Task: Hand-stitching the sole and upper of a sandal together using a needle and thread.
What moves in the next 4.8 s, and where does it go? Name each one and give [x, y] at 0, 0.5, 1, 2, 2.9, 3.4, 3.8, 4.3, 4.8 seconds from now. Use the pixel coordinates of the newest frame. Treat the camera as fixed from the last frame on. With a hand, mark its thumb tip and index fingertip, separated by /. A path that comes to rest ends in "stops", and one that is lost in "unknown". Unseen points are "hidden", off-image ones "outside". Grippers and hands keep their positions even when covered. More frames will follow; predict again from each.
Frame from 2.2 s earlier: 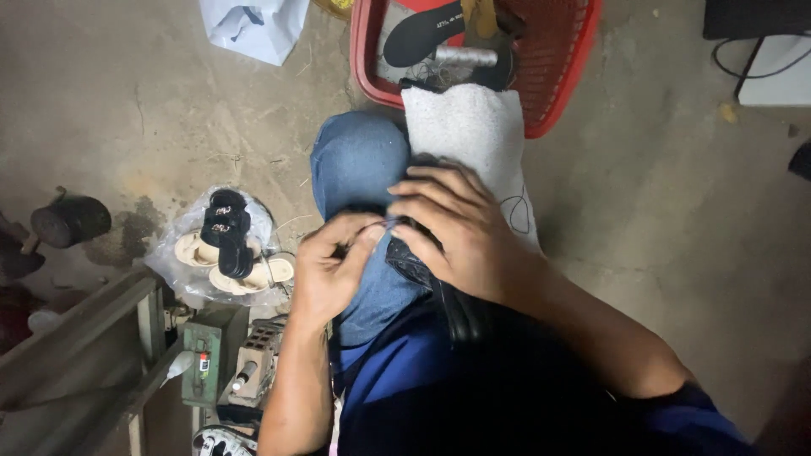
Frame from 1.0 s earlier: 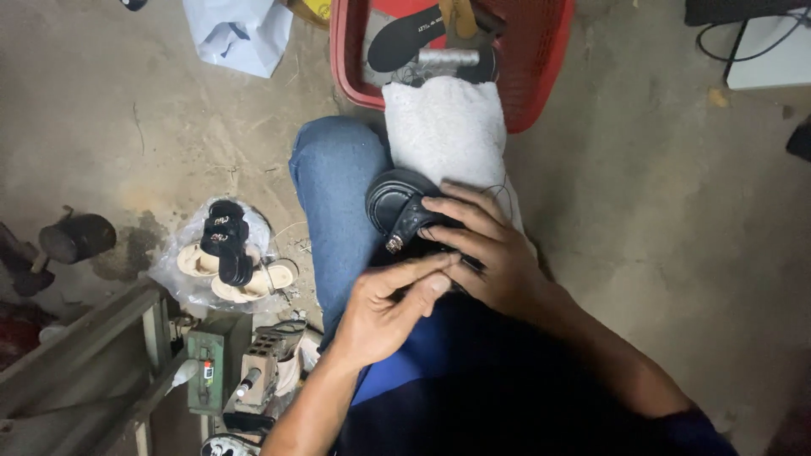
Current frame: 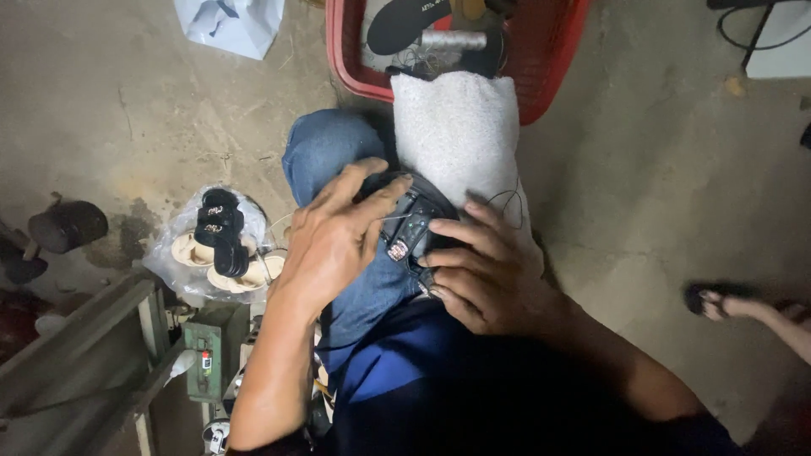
black sandal with jeweled straps: [428, 241] [431, 241] [432, 239] [458, 242] [424, 247] [431, 242] [449, 249] [446, 252] [397, 214]
black thread: [507, 206] [510, 208] [514, 206] [528, 206] [518, 215] [521, 213] [515, 215] [520, 217] [498, 209]
left hand: [381, 203]/[404, 190] [393, 196]/[410, 181] [369, 197]/[377, 197] [413, 247]/[419, 211] [345, 285]/[377, 262] [353, 262]/[371, 244] [420, 290]/[426, 290] [308, 298]/[323, 303] [277, 209]/[293, 225]
right hand: [434, 286]/[440, 280] [431, 282]/[437, 276] [448, 271]/[449, 265] [483, 275]/[479, 270] [432, 288]/[435, 287] [433, 288]/[431, 273] [423, 380]/[411, 353] [474, 307]/[480, 241] [389, 281]/[376, 244]

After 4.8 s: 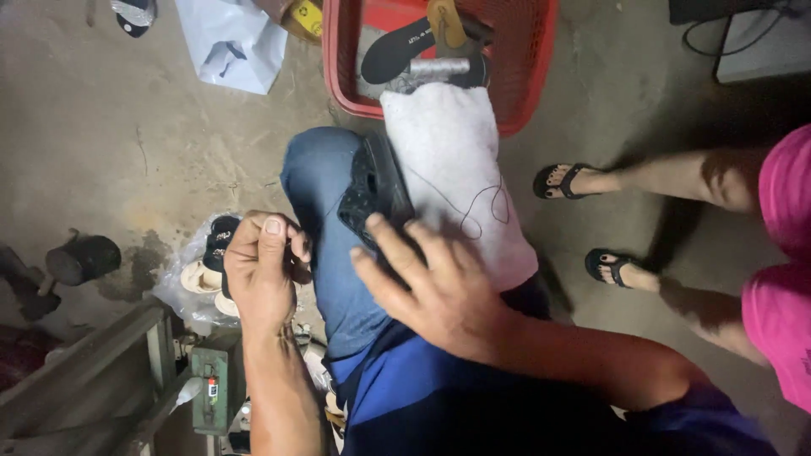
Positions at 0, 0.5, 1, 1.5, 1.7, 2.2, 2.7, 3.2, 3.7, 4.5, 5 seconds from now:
black sandal with jeweled straps: [380, 215] [380, 226] [380, 226] [380, 226] [380, 226] [385, 225] [489, 212] [513, 225] [521, 223] [522, 221] [557, 210]
stitching awl needle: hidden hidden hidden hidden hidden [259, 218] [233, 268] [378, 216] [409, 205] [425, 203] [367, 272]
black thread: [479, 209] [417, 204] [446, 157] [418, 188] [443, 167] [481, 205] [468, 115] stops
left hand: [272, 220]/[288, 236] [226, 212]/[250, 230] [235, 217]/[256, 234] [241, 217]/[263, 237] [271, 214]/[287, 240] [279, 203]/[272, 205] [247, 279]/[239, 256] [373, 243]/[374, 212] [409, 228]/[417, 196] [415, 228]/[421, 197] [371, 297]/[364, 265]
right hand: [378, 281]/[363, 245] [434, 214]/[407, 179] [497, 178]/[486, 146] [445, 176]/[439, 185] [515, 92]/[504, 120] [396, 278]/[393, 240] [472, 280]/[503, 191] [469, 281]/[525, 197] [482, 277]/[523, 203] [529, 257]/[554, 236] [604, 232]/[618, 188]

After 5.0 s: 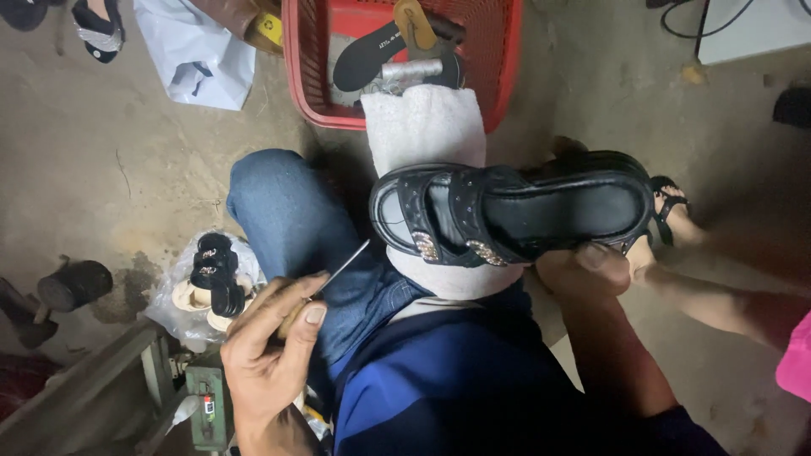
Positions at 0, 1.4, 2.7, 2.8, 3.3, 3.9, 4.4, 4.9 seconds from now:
black sandal with jeweled straps: [509, 213] [498, 237] [503, 226] [494, 226] [397, 222] [399, 195] [377, 237] [300, 272]
stitching awl needle: [323, 286] [389, 218] [396, 212] [391, 214] hidden hidden hidden hidden
left hand: [327, 311]/[320, 280] [382, 251]/[385, 221] [389, 243]/[394, 212] [382, 247]/[388, 216] [312, 279]/[311, 272] [321, 253]/[314, 254] [333, 237]/[331, 229] [302, 262]/[307, 243]
right hand: [564, 232]/[573, 187] [515, 261]/[524, 228] [465, 271]/[469, 218] [454, 274]/[456, 221] [362, 275]/[358, 232] [352, 267]/[352, 211] [341, 290]/[340, 232] [363, 317]/[362, 273]

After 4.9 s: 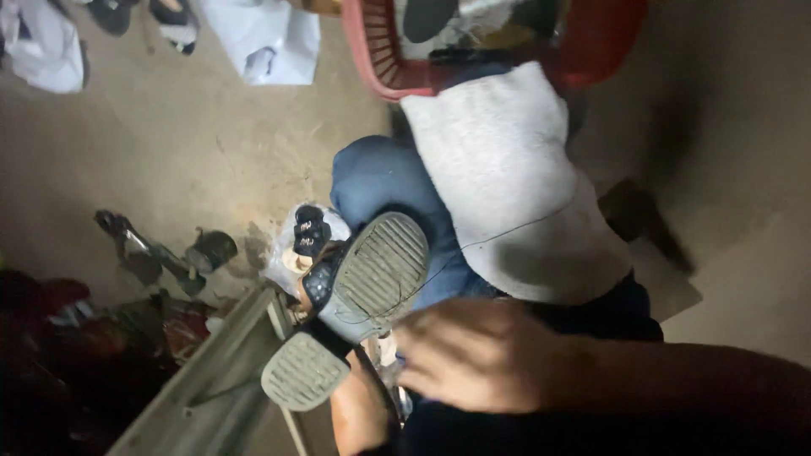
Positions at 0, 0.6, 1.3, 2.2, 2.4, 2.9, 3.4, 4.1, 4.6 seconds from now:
black sandal with jeweled straps: [348, 308] [350, 313] [427, 284] [426, 281] [426, 280] [437, 282] [449, 301] [424, 288] [439, 283]
stitching awl needle: hidden hidden [378, 257] [381, 251] [384, 247] [396, 253] [399, 277] [347, 315] [336, 299]
black thread: [501, 233] [501, 233] hidden [442, 225] [441, 235] hidden hidden [372, 294] [378, 270]
left hand: [355, 283]/[357, 263] [340, 276]/[355, 273] [377, 270]/[392, 265] [384, 257]/[385, 236] [386, 255]/[386, 232] [406, 266]/[396, 240] [422, 278]/[391, 256] [378, 318]/[339, 305] [345, 295]/[347, 296]
right hand: [407, 366]/[400, 329] [476, 300]/[450, 253] [440, 247]/[438, 235] [449, 240]/[438, 220] [449, 249]/[436, 228] [483, 226]/[410, 236] [462, 240]/[419, 248] [449, 245]/[396, 238] [501, 299]/[482, 290]

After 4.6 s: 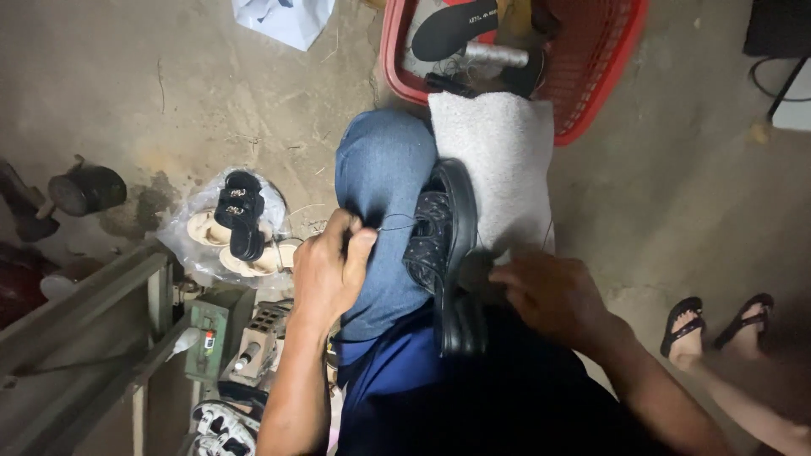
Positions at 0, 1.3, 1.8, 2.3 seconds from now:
stitching awl needle: [352, 236] [349, 245] [359, 243] [404, 267]
black thread: [395, 223] [537, 202] [528, 208] [535, 211]
left hand: [371, 231]/[358, 238] [382, 235]/[386, 233] [396, 239]/[375, 245] [387, 260]/[397, 238]
right hand: [503, 279]/[488, 268] [406, 219]/[406, 186] [440, 297]/[432, 242] [453, 286]/[444, 249]

